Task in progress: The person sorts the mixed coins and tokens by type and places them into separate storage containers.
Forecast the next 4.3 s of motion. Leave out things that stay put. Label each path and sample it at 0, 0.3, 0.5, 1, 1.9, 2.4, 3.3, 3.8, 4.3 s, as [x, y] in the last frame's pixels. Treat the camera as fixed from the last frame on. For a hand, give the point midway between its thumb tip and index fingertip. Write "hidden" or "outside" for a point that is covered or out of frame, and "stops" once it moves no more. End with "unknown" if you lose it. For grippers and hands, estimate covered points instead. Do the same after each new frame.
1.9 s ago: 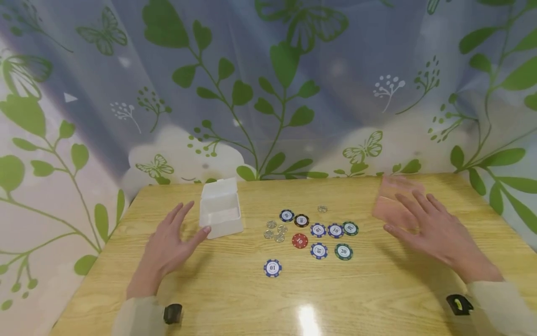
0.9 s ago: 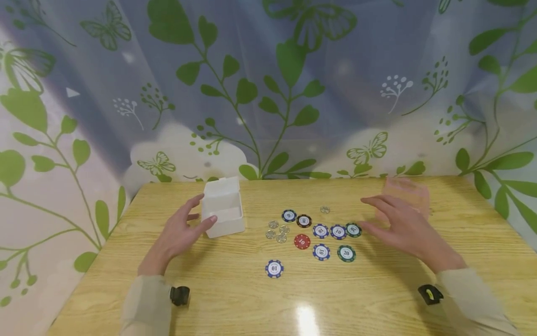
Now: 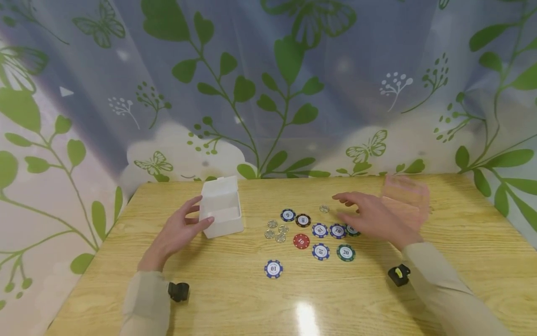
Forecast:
silver coin: [324, 209] [324, 209] [324, 209] [324, 209] [322, 207] [325, 208] [325, 208] [322, 205] [314, 204]
right hand: [332, 204] [328, 201] [325, 201] [318, 200] [319, 205] [319, 208] [319, 209] [320, 206] [312, 203]

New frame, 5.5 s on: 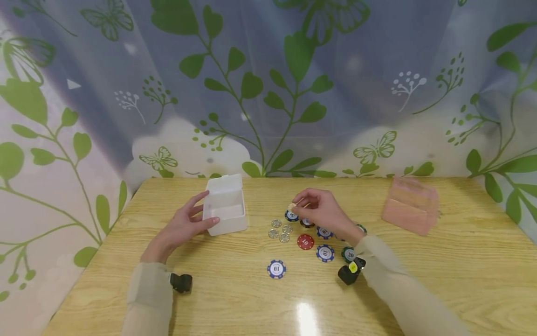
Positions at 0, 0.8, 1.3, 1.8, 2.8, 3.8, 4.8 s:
silver coin: [292, 207] [275, 208] [266, 209] [258, 209] [246, 209] hidden hidden
left hand: [216, 202] [216, 202] [218, 204] [224, 209] stops
right hand: [292, 205] [277, 205] [268, 206] [260, 206] [246, 207] [253, 205] [272, 208]

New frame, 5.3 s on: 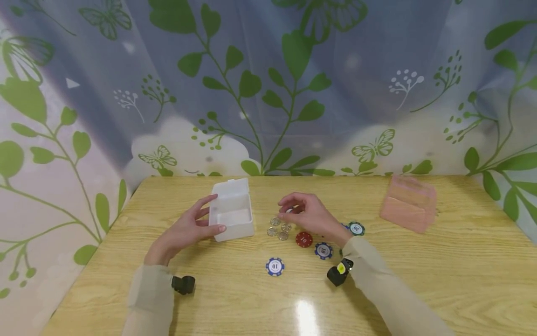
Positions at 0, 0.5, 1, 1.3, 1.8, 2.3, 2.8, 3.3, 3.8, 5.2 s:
silver coin: [285, 227] [285, 227] [285, 227] [285, 227] [285, 227] [287, 226] [285, 228] [284, 224] [283, 218] [274, 214]
right hand: [279, 209] [281, 215] [281, 219] [281, 221] [283, 222] [285, 226] [284, 229] [283, 225] [283, 217] [274, 212]

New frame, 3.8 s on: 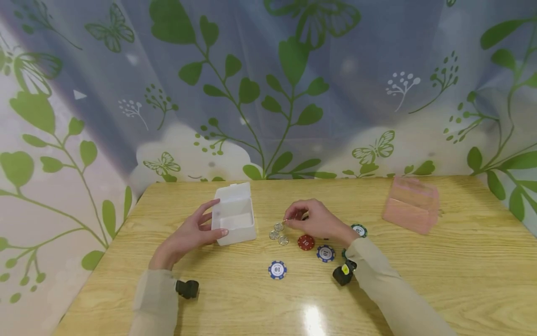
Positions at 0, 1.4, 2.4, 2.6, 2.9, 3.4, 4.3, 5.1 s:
silver coin: [284, 221] [275, 217] [258, 214] [254, 214] [250, 214] [247, 212] hidden hidden
right hand: [284, 220] [275, 215] [259, 211] [256, 210] [252, 211] [247, 210] [245, 208] [257, 210]

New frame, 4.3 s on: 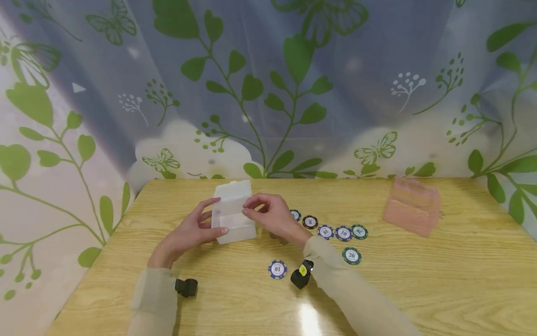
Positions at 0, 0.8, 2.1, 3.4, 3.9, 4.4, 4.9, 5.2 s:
right hand: [245, 207] [257, 209] [275, 229] [278, 233] [280, 233] stops

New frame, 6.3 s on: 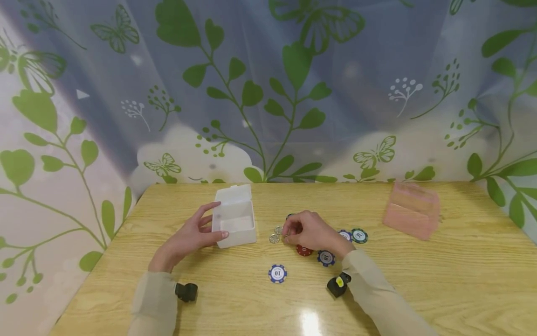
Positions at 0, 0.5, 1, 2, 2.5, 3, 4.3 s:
silver coin: [285, 239] [286, 235] [283, 228] [274, 225] [268, 223] [263, 222] [250, 220]
right hand: [284, 236] [284, 232] [283, 225] [274, 222] [268, 220] [264, 219] [252, 216]

